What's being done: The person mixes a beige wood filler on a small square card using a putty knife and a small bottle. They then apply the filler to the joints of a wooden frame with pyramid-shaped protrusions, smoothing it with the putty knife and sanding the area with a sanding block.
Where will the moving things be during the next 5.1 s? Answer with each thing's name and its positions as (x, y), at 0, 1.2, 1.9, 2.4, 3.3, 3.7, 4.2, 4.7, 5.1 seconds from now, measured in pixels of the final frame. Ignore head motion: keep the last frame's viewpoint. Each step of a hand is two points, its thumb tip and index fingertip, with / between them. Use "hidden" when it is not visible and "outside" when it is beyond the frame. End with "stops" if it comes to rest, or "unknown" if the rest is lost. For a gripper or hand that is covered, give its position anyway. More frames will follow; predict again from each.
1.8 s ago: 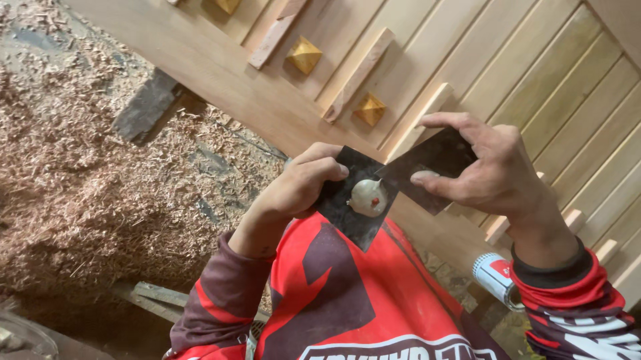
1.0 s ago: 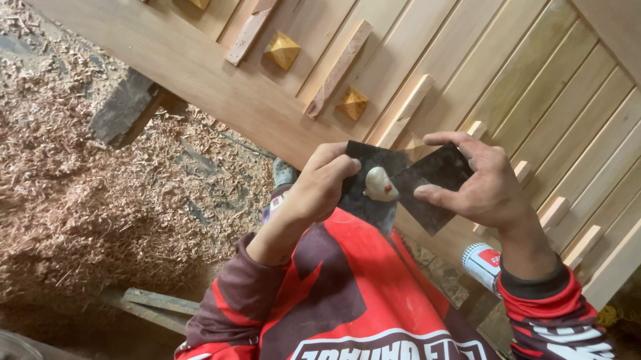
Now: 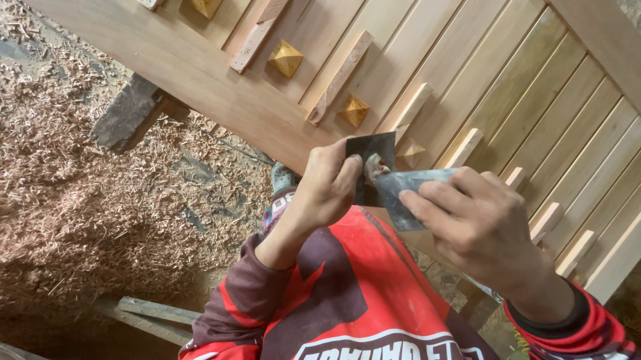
square metal mixing card with filler: (369, 168) (369, 171) (377, 173) (384, 173) (379, 176) (380, 172) stops
flat metal putty scraper: (419, 197) (421, 193) (422, 201) (445, 194) (424, 203) (429, 208) (426, 216) (428, 202) (434, 212)
left hand: (356, 155)/(371, 158) (355, 158)/(371, 158) (365, 159)/(376, 164) (373, 161)/(385, 162) (366, 163)/(382, 162) (367, 159)/(381, 159) (369, 161)/(388, 159) stops
right hand: (435, 215)/(410, 189) (439, 210)/(417, 186) (433, 223)/(421, 195) (444, 218)/(431, 190) (434, 230)/(422, 199) (441, 221)/(426, 194) (441, 231)/(425, 198) (442, 223)/(431, 195) (447, 222)/(429, 197)

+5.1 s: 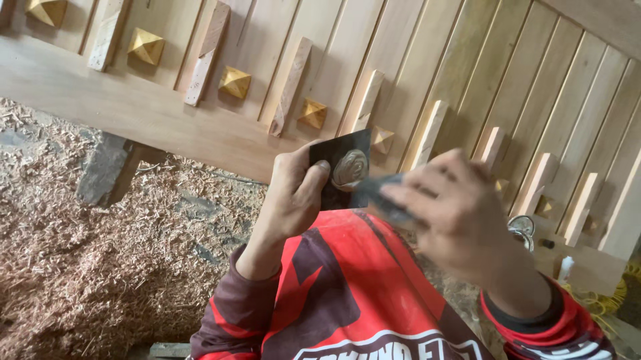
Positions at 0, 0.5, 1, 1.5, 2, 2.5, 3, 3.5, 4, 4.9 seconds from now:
square metal mixing card with filler: (339, 169) (341, 168) (345, 168) (349, 167) (360, 170) (359, 170) (361, 169) (358, 168) (362, 168) (357, 164)
flat metal putty scraper: (395, 197) (384, 202) (393, 189) (415, 183) (429, 188) (421, 201) (410, 210) (414, 186) (433, 186) (405, 208)
left hand: (324, 161)/(344, 154) (328, 158)/(344, 160) (331, 158)/(348, 149) (336, 160)/(353, 154) (343, 163)/(360, 155) (348, 164)/(363, 157) (348, 163)/(367, 156) (345, 163)/(363, 150) stops
right hand: (411, 204)/(386, 184) (399, 208)/(384, 185) (416, 207)/(394, 183) (417, 205)/(400, 183) (428, 205)/(405, 184) (430, 213)/(403, 189) (427, 221)/(402, 194) (428, 205)/(405, 179) (421, 209)/(405, 182) (419, 219)/(396, 192)

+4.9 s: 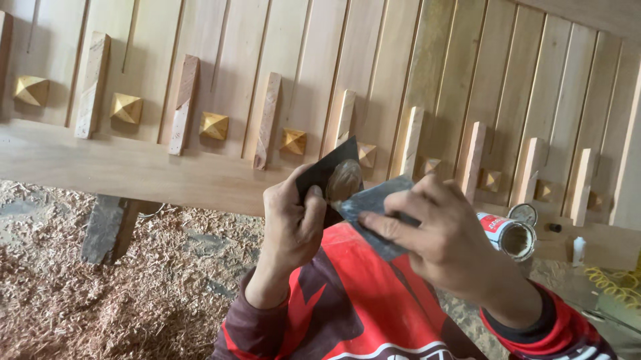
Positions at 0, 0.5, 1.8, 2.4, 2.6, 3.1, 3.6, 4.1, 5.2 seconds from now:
square metal mixing card with filler: (329, 182) (328, 179) (319, 183) (320, 184) (324, 186) (334, 185) (338, 186) (336, 172) (319, 158)
flat metal putty scraper: (381, 215) (378, 209) (377, 198) (398, 198) (392, 203) (418, 207) (413, 211) (383, 202) (384, 193)
left hand: (314, 184)/(330, 164) (314, 180)/(326, 160) (306, 183)/(319, 163) (292, 172)/(310, 168) (295, 174)/(315, 163) (308, 170)/(331, 161) (310, 172)/(333, 161) (311, 166)/(327, 155) (295, 155)/(313, 141)
right hand: (398, 224)/(368, 202) (398, 216)/(368, 195) (391, 216)/(362, 193) (392, 208)/(382, 193) (381, 230)/(374, 202) (421, 201)/(426, 167) (416, 199)/(410, 165) (380, 213)/(392, 215) (389, 180)/(385, 170)

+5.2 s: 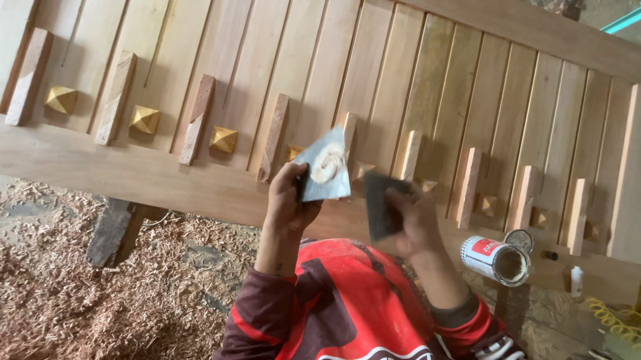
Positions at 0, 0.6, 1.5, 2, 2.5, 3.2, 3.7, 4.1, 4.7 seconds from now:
square metal mixing card with filler: (324, 168) (357, 137) (152, 12) (288, 102) (332, 180) (327, 187) (391, 194) (412, 196) (415, 198)
flat metal putty scraper: (386, 204) (362, 141) (171, 32) (293, 101) (334, 164) (410, 170) (442, 174) (449, 179) (444, 193)
left hand: (302, 164)/(319, 152) (329, 142)/(345, 131) (143, 47)/(150, 33) (266, 118)/(282, 96) (303, 182)/(320, 170) (304, 171)/(315, 162) (373, 182)/(378, 174) (394, 182)/(400, 168) (405, 168)/(412, 172)
right hand: (390, 191)/(387, 182) (389, 157)/(382, 155) outside (352, 175)/(345, 177) (360, 186)/(351, 168) (415, 162)/(408, 153) (442, 164)/(443, 147) (446, 170)/(447, 153) (442, 182)/(441, 168)

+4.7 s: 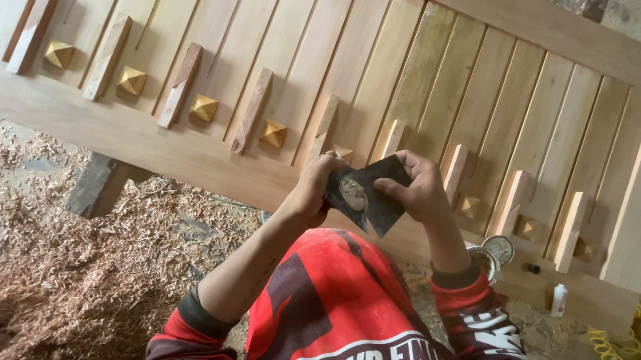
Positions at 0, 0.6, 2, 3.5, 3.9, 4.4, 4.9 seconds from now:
square metal mixing card with filler: (347, 194) (344, 158) (316, 141) (316, 155) (322, 160) (247, 169) (255, 186)
flat metal putty scraper: (381, 193) (458, 163) (393, 169) (368, 176) (366, 185) (356, 196) (308, 174)
left hand: (339, 162)/(348, 167) (322, 141)/(335, 135) (294, 130)/(294, 129) (295, 142)/(303, 132) (306, 148)/(311, 140) (228, 176)/(234, 155) (243, 199)/(244, 181)
right hand: (377, 182)/(382, 167) (467, 157)/(481, 151) (387, 187)/(387, 165) (360, 196)/(364, 177) (358, 197)/(360, 186) (365, 182)/(352, 187) (307, 190)/(300, 181)

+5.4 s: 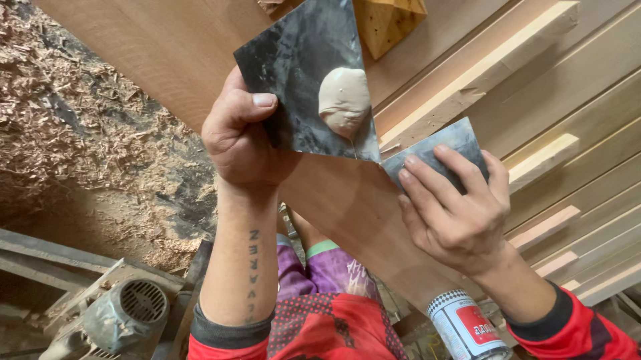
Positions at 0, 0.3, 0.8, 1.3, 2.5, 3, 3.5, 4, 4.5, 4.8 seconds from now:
square metal mixing card with filler: (307, 85) (312, 92) (312, 98) (309, 102) (347, 171) (345, 171) (342, 174) (332, 174) (327, 174) (325, 175)
flat metal putty scraper: (439, 167) (440, 171) (452, 157) (453, 161) (491, 138) (473, 171) (502, 152) (513, 165) (563, 109) (566, 105)
left hand: (257, 98)/(283, 51) (262, 106)/(288, 60) (266, 110)/(293, 68) (264, 113)/(295, 71) (312, 179)/(339, 149) (310, 178)/(338, 146) (301, 178)/(330, 147) (297, 176)/(322, 144) (293, 175)/(318, 149) (290, 176)/(315, 149)
right hand: (407, 193)/(407, 172) (408, 190)/(410, 168) (421, 188)/(424, 166) (421, 191)/(423, 173) (454, 171)/(459, 149) (440, 190)/(447, 167) (463, 174)/(470, 156) (491, 182)/(504, 158) (518, 138)/(537, 111) (522, 136)/(536, 109)

